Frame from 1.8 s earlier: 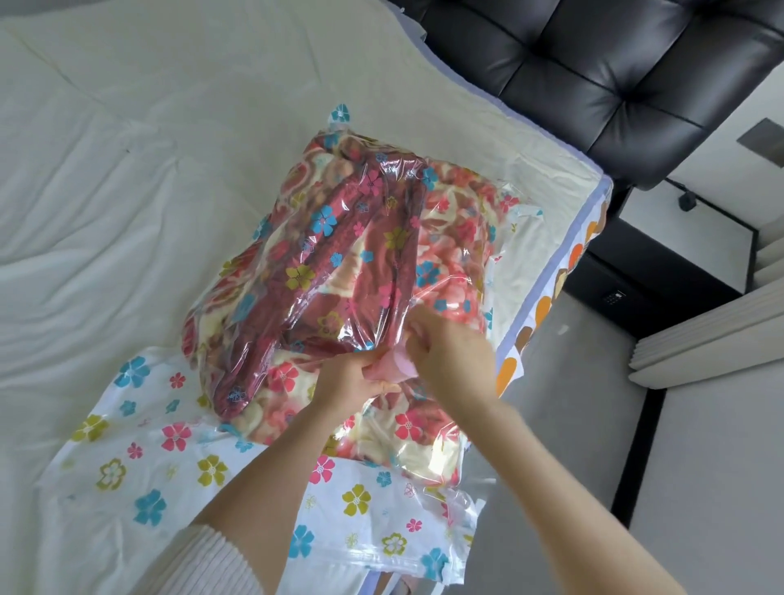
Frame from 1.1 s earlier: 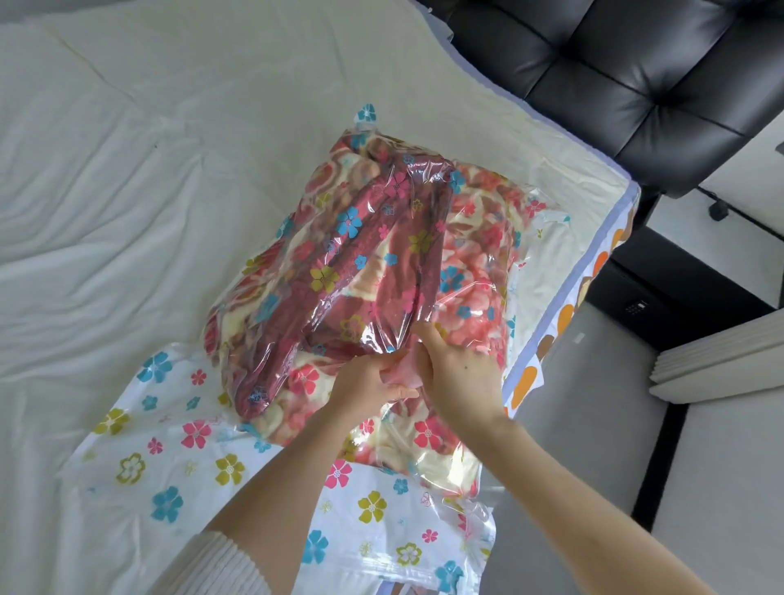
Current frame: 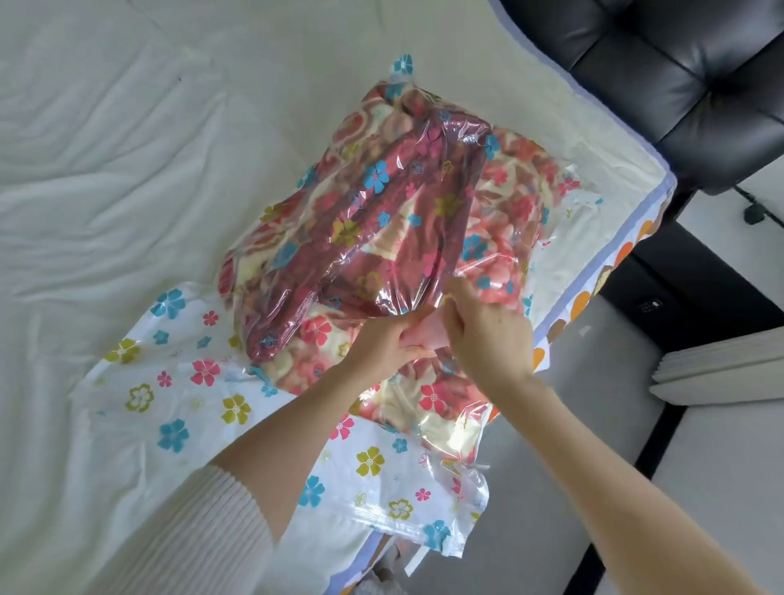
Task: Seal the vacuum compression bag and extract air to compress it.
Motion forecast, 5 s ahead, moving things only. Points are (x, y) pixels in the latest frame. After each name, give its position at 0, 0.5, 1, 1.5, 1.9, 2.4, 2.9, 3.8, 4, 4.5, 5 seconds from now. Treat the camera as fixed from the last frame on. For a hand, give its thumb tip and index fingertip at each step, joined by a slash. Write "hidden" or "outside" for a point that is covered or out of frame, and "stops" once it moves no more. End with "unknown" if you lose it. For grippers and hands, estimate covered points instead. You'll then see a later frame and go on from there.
pink hand air pump: (428, 331) (457, 312) (424, 329) (451, 315) (444, 314) (451, 315) (425, 328) (455, 312) (427, 333) (441, 319) (446, 317)
left hand: (435, 351)/(432, 304) (436, 348)/(434, 300) (430, 351)/(435, 311) (435, 347)/(435, 305) (427, 347)/(424, 317) (431, 347)/(428, 310) (428, 349)/(430, 315) (433, 346)/(434, 304) (429, 354)/(436, 310) (365, 332)/(359, 270) (453, 344)/(445, 319)
right hand: (460, 297)/(452, 288) (558, 217)/(542, 208) (473, 303)/(459, 292) (495, 260)/(487, 258) (498, 237)/(486, 236) (530, 257)/(513, 246) (464, 293)/(457, 295) (531, 254)/(524, 253) (464, 318)/(455, 322) (493, 282)/(485, 288) (477, 272)/(477, 274)

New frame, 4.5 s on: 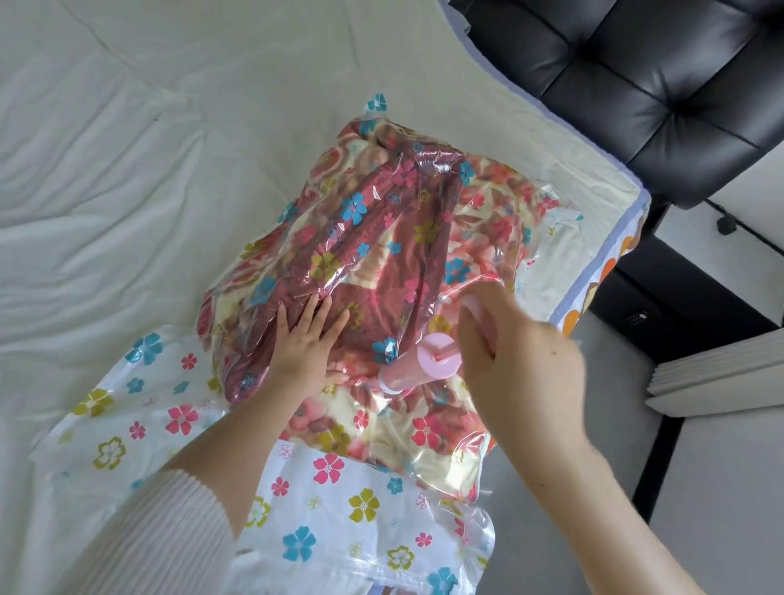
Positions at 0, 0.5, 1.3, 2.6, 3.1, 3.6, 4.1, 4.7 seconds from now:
left hand: (352, 369)/(343, 304) (445, 380)/(435, 353) (441, 381)/(433, 350) (434, 379)/(433, 365) (444, 382)/(438, 345) (447, 382)/(442, 343) (445, 385)/(439, 348) (442, 374)/(436, 333)
right hand: (481, 319)/(474, 326) (464, 308)/(464, 309) (509, 280)/(498, 273) (451, 329)/(446, 323) (506, 292)/(501, 292) (530, 311)/(515, 293) (442, 334)/(440, 322) (477, 297)/(459, 282)

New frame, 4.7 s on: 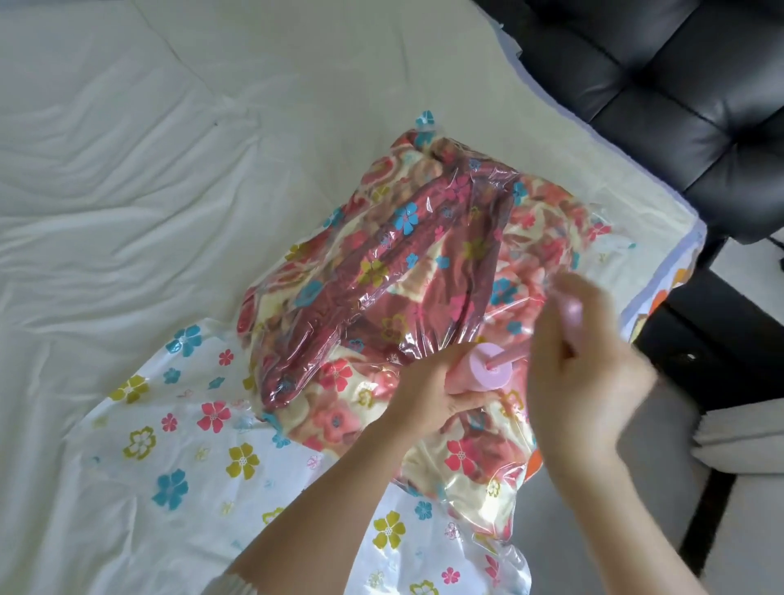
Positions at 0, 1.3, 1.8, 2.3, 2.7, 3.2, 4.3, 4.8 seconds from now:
pink hand air pump: (488, 367) (495, 376) (509, 378) (475, 385) (482, 383) (506, 374) (497, 373) (467, 382)
left hand: (490, 393)/(485, 348) (494, 402)/(493, 357) (496, 401)/(493, 357) (497, 405)/(493, 367) (504, 406)/(491, 358) (497, 401)/(492, 355) (483, 398)/(477, 360) (486, 405)/(487, 365)
right hand: (554, 306)/(531, 289) (571, 334)/(555, 321) (651, 316)/(630, 284) (514, 355)/(503, 337) (528, 347)/(519, 331) (642, 301)/(618, 277) (636, 287)/(608, 274) (523, 356)/(511, 339)

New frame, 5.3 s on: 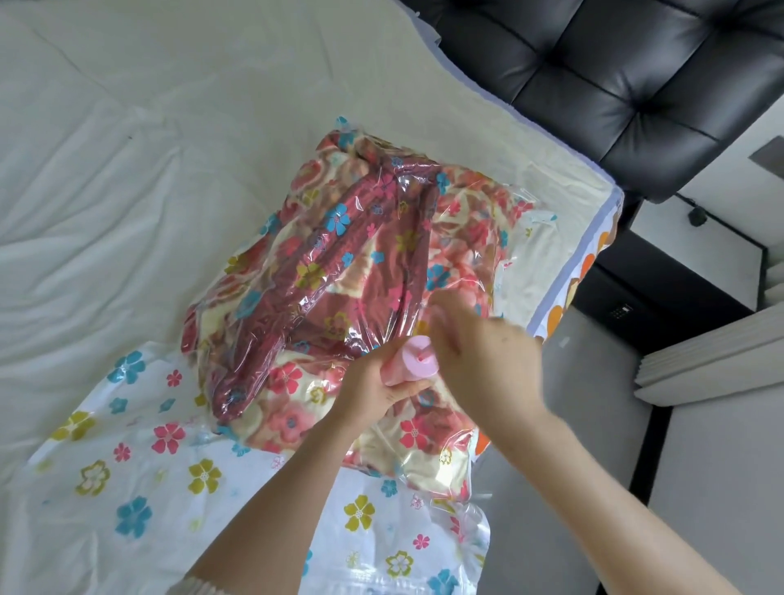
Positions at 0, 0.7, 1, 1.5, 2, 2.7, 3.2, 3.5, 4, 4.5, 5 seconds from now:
pink hand air pump: (414, 359) (406, 360) (399, 364) (420, 355) (426, 350) (424, 346) (405, 359) (426, 350) (404, 366) (427, 357) (407, 367)
right hand: (450, 326)/(444, 323) (437, 313)/(432, 312) (428, 323)/(423, 314) (461, 306)/(451, 302) (514, 264)/(502, 251) (517, 231)/(502, 215) (445, 319)/(437, 312) (500, 283)/(484, 275) (432, 325)/(430, 323) (497, 284)/(485, 281) (453, 328)/(443, 320)

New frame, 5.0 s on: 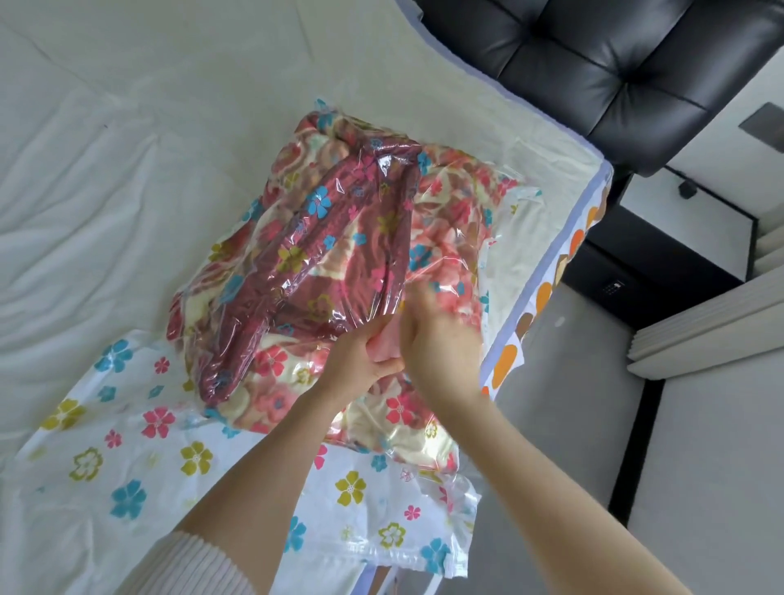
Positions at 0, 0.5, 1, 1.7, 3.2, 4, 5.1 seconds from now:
pink hand air pump: (387, 342) (401, 345) (383, 356) (448, 290) (524, 164) (524, 164) hidden
left hand: (404, 360)/(399, 321) (415, 367)/(410, 337) (353, 387)/(353, 349) (356, 401)/(363, 369) (473, 129)/(469, 136) (358, 214)/(347, 224) (350, 389)/(325, 357)
right hand: (427, 298)/(417, 291) (387, 320)/(419, 292) (392, 331)/(407, 314) (480, 303)/(447, 262) (493, 177)/(487, 164) (462, 197)/(479, 194) (365, 367)/(372, 362)

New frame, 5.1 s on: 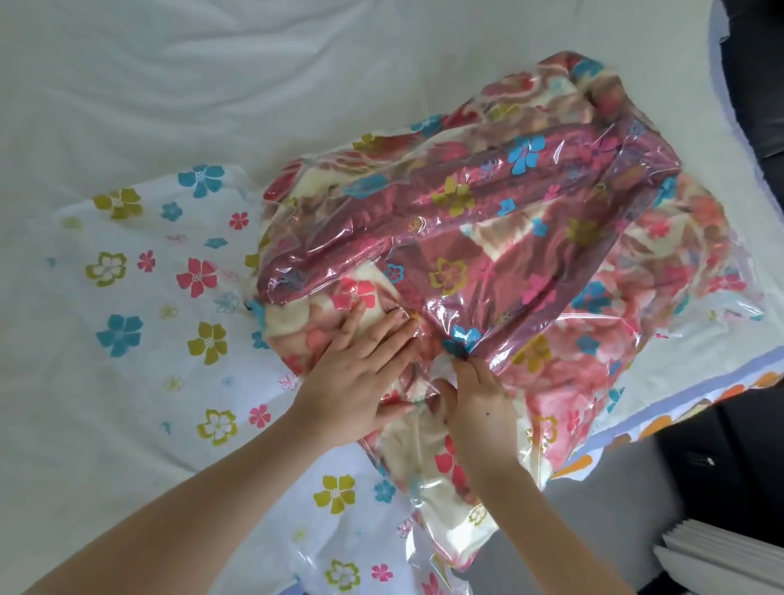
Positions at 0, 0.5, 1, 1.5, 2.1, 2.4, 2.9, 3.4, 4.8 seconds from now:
white round valve cap: (443, 371) (435, 370) (442, 374) (447, 375) (442, 370) (443, 368) (444, 365) (445, 364) (468, 463)
left hand: (413, 394)/(409, 337) (411, 394)/(409, 335) (411, 392)/(407, 335) (412, 393)/(408, 335) (412, 393)/(408, 333) (412, 396)/(407, 336) (413, 394)/(410, 336) (411, 396)/(410, 337) outside
right hand: (440, 378)/(454, 379) (438, 377)/(446, 363) (439, 396)/(459, 382) (426, 381)/(469, 397) (448, 375)/(463, 373) (474, 388)/(466, 371) (433, 416)/(458, 400) (426, 420)/(434, 408) (280, 495)/(314, 478)

